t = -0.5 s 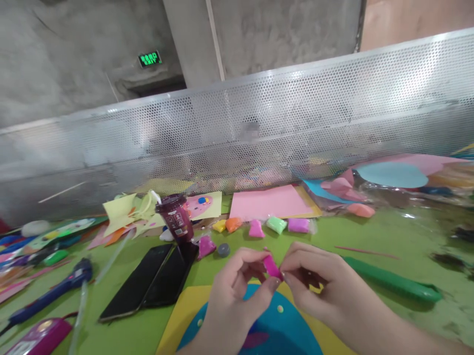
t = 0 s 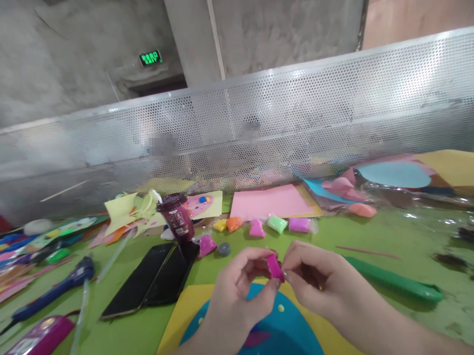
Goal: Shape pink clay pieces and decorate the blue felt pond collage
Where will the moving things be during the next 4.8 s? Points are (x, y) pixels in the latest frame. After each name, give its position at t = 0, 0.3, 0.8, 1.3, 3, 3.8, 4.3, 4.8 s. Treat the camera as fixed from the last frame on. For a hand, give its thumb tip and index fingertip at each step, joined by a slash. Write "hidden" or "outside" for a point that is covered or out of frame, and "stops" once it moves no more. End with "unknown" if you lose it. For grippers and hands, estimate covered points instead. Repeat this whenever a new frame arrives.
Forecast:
magenta clay packet: (275, 267) (274, 263) (243, 234) (235, 249) (225, 232) stops
small pink clay lump: hidden hidden (242, 264) (242, 264) (242, 264) (246, 254) (262, 260) (272, 271)
left hand: (275, 279)/(275, 254) (277, 278)/(274, 252) (246, 238)/(246, 228) (238, 257)/(242, 244) (227, 246)/(227, 238) (248, 256)/(250, 258) (266, 256)/(265, 262) (275, 267)/(273, 275)
right hand: (286, 281)/(289, 286) (282, 259)/(287, 275) outside unknown

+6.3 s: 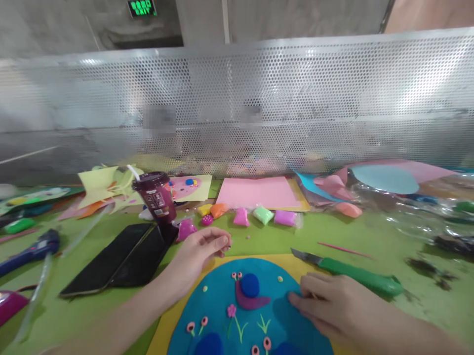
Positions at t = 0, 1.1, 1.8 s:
right hand: (305, 305)/(288, 306) (320, 300)/(290, 306) (227, 242)/(229, 241)

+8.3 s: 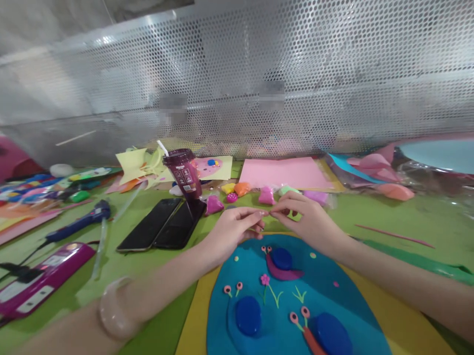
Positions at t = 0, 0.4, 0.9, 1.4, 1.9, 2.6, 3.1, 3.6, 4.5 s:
tiny pink clay dot: hidden hidden hidden hidden (271, 216) (253, 244) (249, 247) (250, 248) (252, 250)
left hand: (266, 213)/(268, 215) (267, 214)/(266, 222) (271, 220)/(268, 225) (266, 216)/(266, 219) (266, 216)/(267, 217) (259, 208)/(258, 214) (259, 207)/(260, 211) stops
right hand: (275, 211)/(272, 214) (272, 214)/(267, 216) (274, 216)/(267, 221) (276, 215)/(269, 217) (275, 215)/(273, 218) (255, 241)/(255, 245) (251, 245)/(250, 252) unknown

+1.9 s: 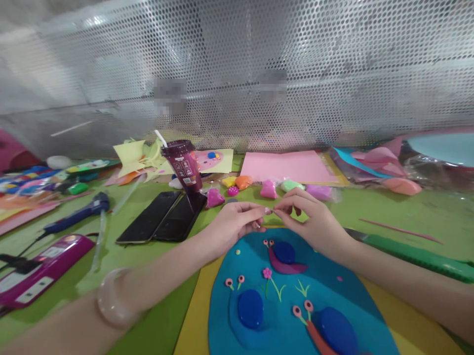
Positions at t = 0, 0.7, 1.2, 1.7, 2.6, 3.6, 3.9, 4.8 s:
small pink clay lump: (267, 210) (262, 204) (261, 203) (260, 203) (260, 203) (262, 204) (261, 204) (269, 213)
tiny pink clay dot: (274, 210) (255, 237) (251, 240) (252, 241) stops
left hand: (269, 210)/(270, 211) (262, 202)/(260, 208) (261, 200)/(262, 204) (261, 201)/(261, 205) (262, 202)/(263, 205) (262, 202)/(263, 205) (261, 202)/(262, 205) (271, 213)/(270, 217)
right hand: (279, 209)/(276, 212) (258, 235)/(257, 239) (253, 238)/(251, 245) unknown

